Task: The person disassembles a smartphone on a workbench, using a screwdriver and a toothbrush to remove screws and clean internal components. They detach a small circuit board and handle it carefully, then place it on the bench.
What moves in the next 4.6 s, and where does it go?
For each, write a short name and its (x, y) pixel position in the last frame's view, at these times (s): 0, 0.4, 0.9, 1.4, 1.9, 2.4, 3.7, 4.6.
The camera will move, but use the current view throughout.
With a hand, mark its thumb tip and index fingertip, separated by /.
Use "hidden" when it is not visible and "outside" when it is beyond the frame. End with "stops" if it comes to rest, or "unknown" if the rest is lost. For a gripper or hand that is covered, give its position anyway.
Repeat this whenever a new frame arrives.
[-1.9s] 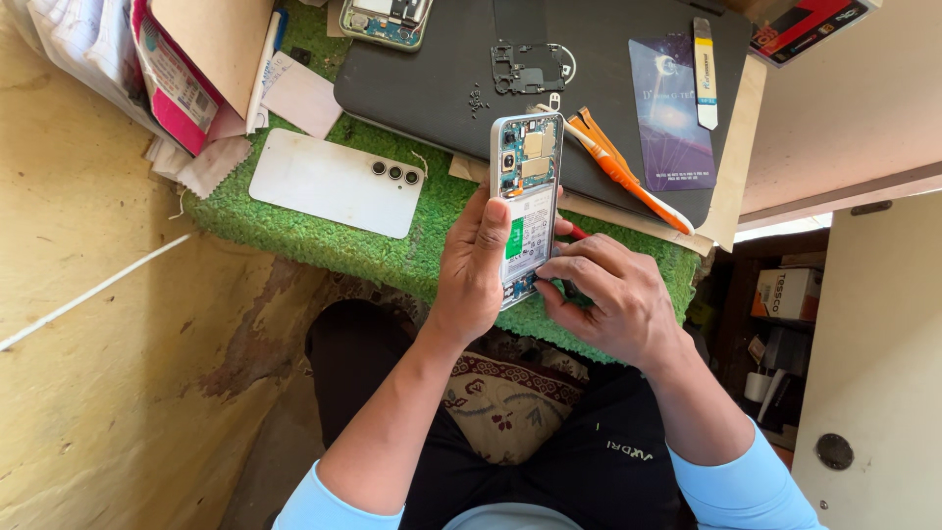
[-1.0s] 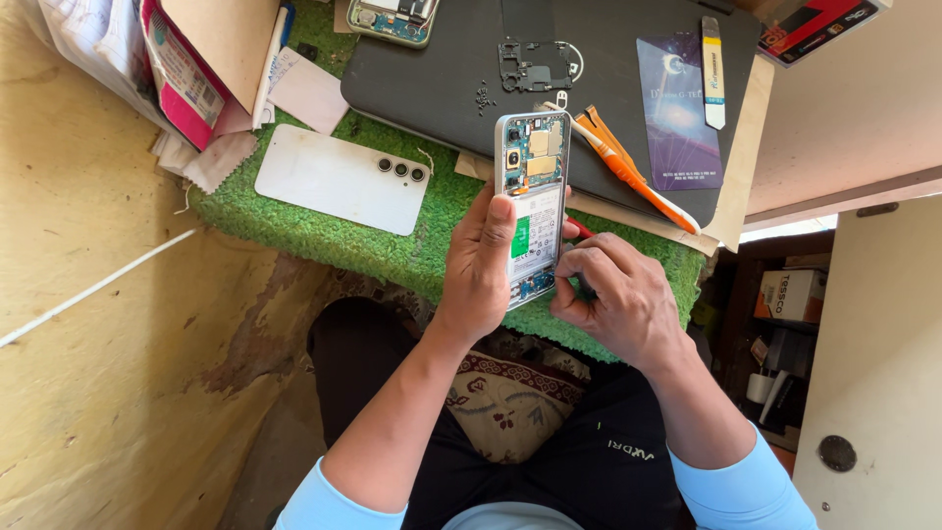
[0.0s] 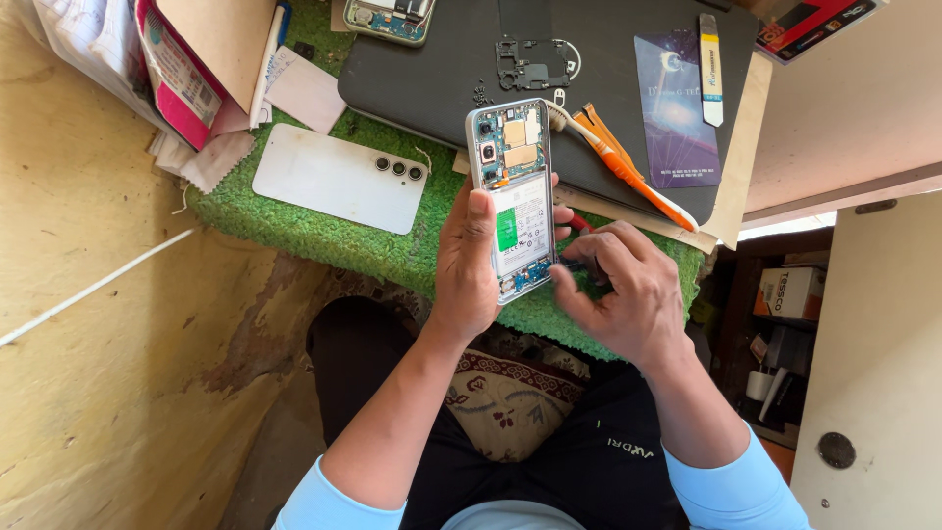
opened smartphone with exposed battery: (514, 200) (511, 198) (508, 195) (511, 197) (514, 195) (527, 195) (505, 178) (516, 180)
red and white screwdriver: (580, 224) (580, 224) (580, 224) (580, 224) (580, 224) (580, 224) (580, 224) (710, 221)
small flat metal pry tool: hidden hidden hidden hidden hidden hidden (623, 228) (629, 255)
small blue circuit board: (528, 274) (533, 271) (533, 270) (536, 271) (539, 269) (552, 270) (542, 251) (548, 250)
left hand: (476, 198)/(527, 160) (470, 192)/(527, 158) (463, 188)/(526, 155) (461, 187)/(532, 157) (462, 186)/(533, 154) (476, 188)/(547, 155) (451, 177)/(528, 142) (471, 176)/(528, 137)
right hand: (555, 272)/(576, 256) (572, 259)/(584, 252) (567, 264)/(580, 254) (564, 265)/(573, 249) (616, 237)/(609, 226) (603, 253)/(601, 237) (642, 225)/(641, 215) (682, 230)/(759, 175)

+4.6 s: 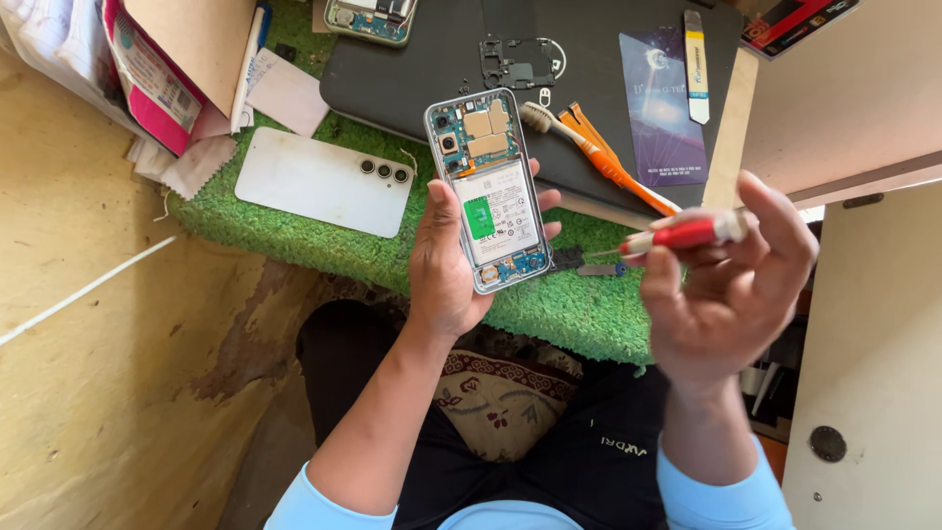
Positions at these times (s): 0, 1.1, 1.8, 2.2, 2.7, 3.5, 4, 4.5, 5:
opened smartphone with exposed battery: (487, 191) (499, 195) (495, 204) (497, 203) (496, 208) stops
red and white screwdriver: (681, 236) (593, 285) (586, 305) (592, 297) (592, 292) (600, 296) (611, 300) (614, 300) (625, 281)
small blue circuit board: (521, 264) (523, 267) (518, 276) (521, 277) (524, 281) (527, 283) stops
left hand: (440, 188)/(499, 147) (461, 189)/(492, 139) (458, 195)/(492, 150) (457, 194)/(495, 155) (457, 201)/(495, 158) stops
right hand: (655, 243)/(728, 190) (579, 289)/(617, 277) (575, 297)/(587, 278) (575, 287)/(616, 257) (594, 293)/(612, 265) (601, 300)/(627, 273) (619, 311)/(633, 273) (590, 303)/(637, 273) (625, 283)/(674, 248)

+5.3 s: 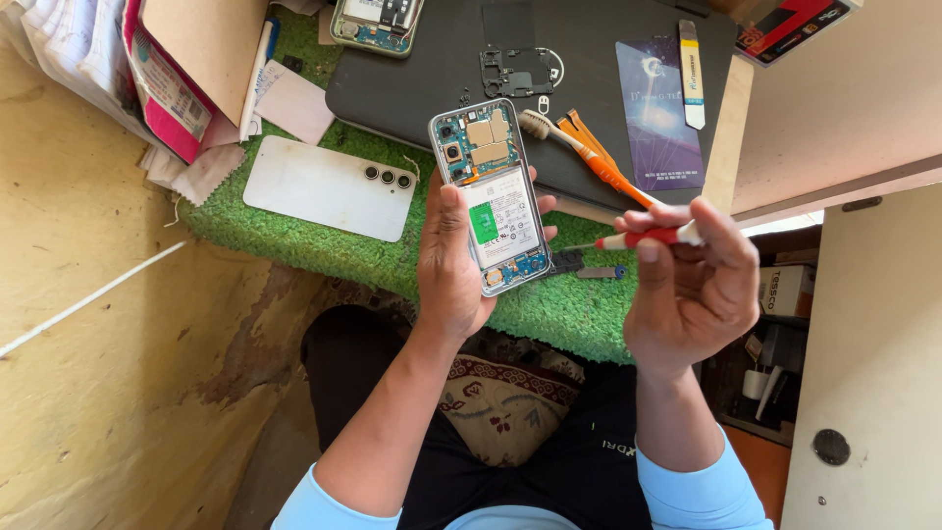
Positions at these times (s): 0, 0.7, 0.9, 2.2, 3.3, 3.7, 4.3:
opened smartphone with exposed battery: (489, 197) (498, 200) (499, 199) (492, 201) (454, 205) (479, 207) (497, 212)
red and white screwdriver: (651, 237) (691, 237) (702, 238) (726, 248) (561, 229) (570, 229) (570, 229)
small flat metal pry tool: (599, 272) (599, 272) (599, 272) (599, 272) (599, 272) (599, 272) (549, 267)
small blue circuit board: (521, 266) (531, 271) (532, 270) (526, 273) (500, 279) (511, 284) (521, 290)
left hand: (452, 194)/(478, 146) (459, 199)/(485, 149) (458, 197)/(487, 148) (453, 197)/(484, 149) (394, 212)/(470, 162) (423, 204)/(483, 156) (448, 204)/(502, 163)
right hand: (648, 239)/(691, 210) (694, 229)/(741, 203) (715, 230)/(754, 207) (652, 256)/(823, 233) (587, 244)/(592, 226) (604, 291)/(613, 265) (566, 273)/(552, 258)

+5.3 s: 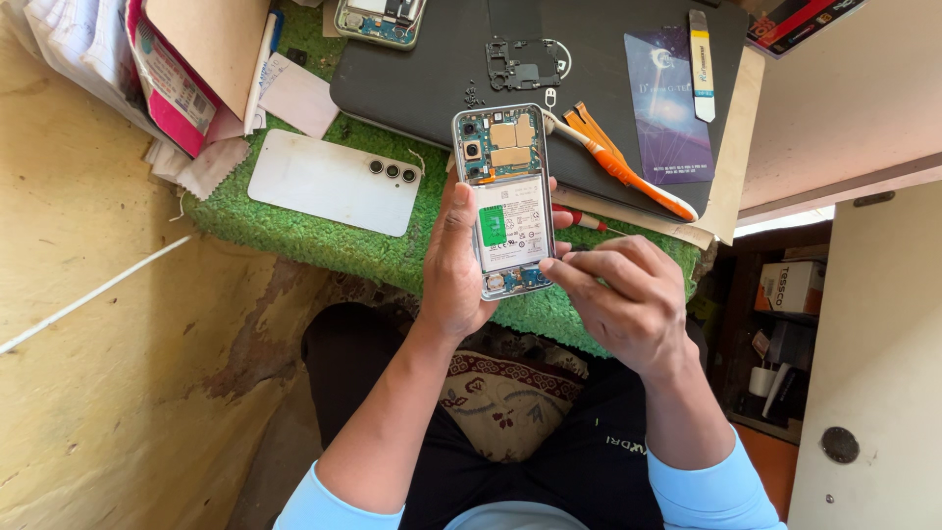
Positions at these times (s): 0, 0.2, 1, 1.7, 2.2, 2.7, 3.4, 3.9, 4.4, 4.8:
small flat metal pry tool: (551, 262) (543, 263) (528, 261) (540, 246) (520, 256) (510, 269) (551, 259) (552, 263) (555, 267) (583, 256)
small blue circuit board: (525, 278) (526, 278) (518, 278) (528, 274) (504, 280) (494, 283) (515, 274) (520, 274) stops
left hand: (460, 192)/(506, 152) (461, 193)/(509, 153) (466, 189)/(507, 157) (478, 187)/(512, 151) (474, 190)/(506, 156) (465, 192)/(498, 160) (467, 191)/(499, 153) (476, 188)/(510, 153) stops
right hand: (557, 270)/(545, 260) (562, 269)/(540, 256) (544, 252)/(529, 249) (564, 264)/(543, 252) (519, 287)/(514, 265) (515, 302)/(507, 272) (581, 260)/(568, 249) (573, 258)/(557, 248) (565, 256)/(554, 256) (551, 268)/(551, 264)

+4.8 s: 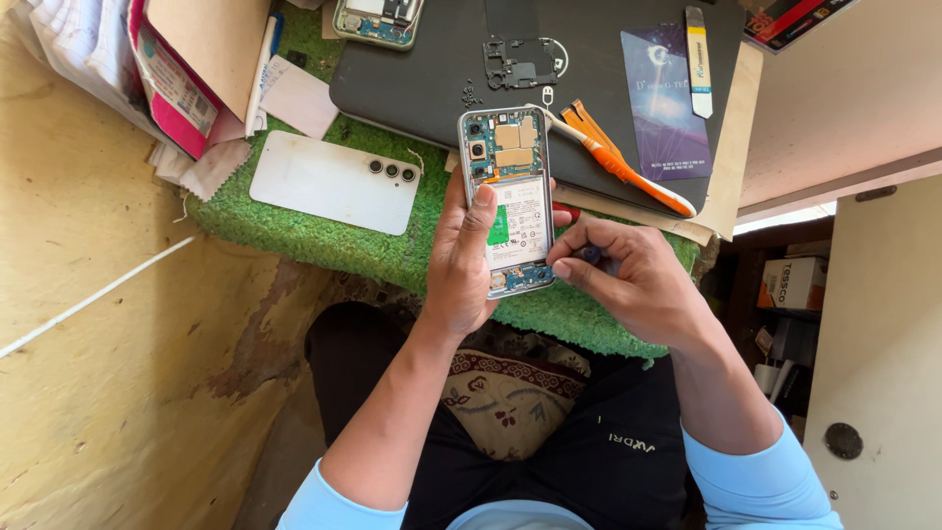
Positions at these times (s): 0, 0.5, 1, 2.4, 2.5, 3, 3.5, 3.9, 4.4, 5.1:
opened smartphone with exposed battery: (506, 202) (506, 203) (505, 204) (502, 213) (503, 212) (509, 215) (507, 215) (499, 206) (521, 204) (539, 220)
small flat metal pry tool: (586, 255) (557, 266) (550, 243) (543, 260) (544, 258) (538, 258) (595, 262) (603, 246) (645, 240) (660, 253)
small blue circuit board: (527, 275) (527, 277) (526, 278) (516, 288) (517, 287) (524, 287) (573, 269) (636, 271) (609, 275) (609, 275)
left hand: (484, 190)/(515, 154) (483, 190)/(515, 155) (485, 193)/(514, 156) (483, 201)/(510, 166) (484, 202)/(511, 167) (488, 204)/(516, 170) (487, 204)/(512, 164) (465, 203)/(494, 157) (480, 203)/(523, 156) (498, 218)/(538, 170)
right hand: (554, 267)/(554, 263) (570, 266)/(554, 256) (555, 276)/(544, 255) (538, 295)/(540, 276) (539, 296)/(543, 273) (547, 285)/(547, 267) (591, 254)/(602, 247) (612, 254)/(626, 247) (653, 260)/(644, 241) (654, 265)/(668, 259)

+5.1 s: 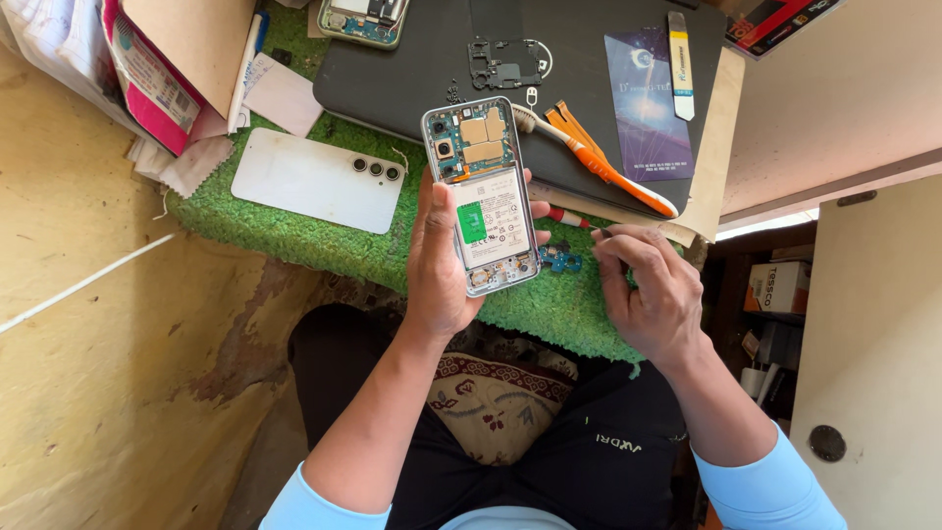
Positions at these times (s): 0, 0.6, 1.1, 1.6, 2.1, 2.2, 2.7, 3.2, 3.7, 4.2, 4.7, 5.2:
opened smartphone with exposed battery: (481, 196) (469, 194) (462, 192) (462, 192) (454, 199) (454, 199) (449, 203) (448, 202) (454, 199) (464, 194) stops
small flat metal pry tool: (603, 233) (498, 265) (488, 263) (486, 259) (480, 264) (480, 264) (477, 268) (471, 267) (494, 249) (487, 276) (488, 270) (474, 292)
left hand: (439, 192)/(482, 150) (427, 191)/(467, 146) (423, 188)/(458, 144) (427, 182)/(459, 147) (417, 188)/(451, 152) (419, 188)/(451, 150) (413, 193)/(444, 153) (408, 191)/(442, 153) (402, 187)/(465, 156) (410, 185)/(477, 154) (418, 186)/(470, 155) (401, 191)/(473, 147)
right hand: (599, 245)/(610, 238) (528, 271)/(515, 254) (514, 268)/(499, 249) (514, 257)/(500, 244) (505, 259)/(487, 250) (505, 258)/(487, 252) (503, 263)/(483, 252) (497, 275)/(478, 255) (516, 248)/(512, 232) (505, 299)/(489, 276) (507, 284)/(500, 266) (496, 306)/(486, 292)

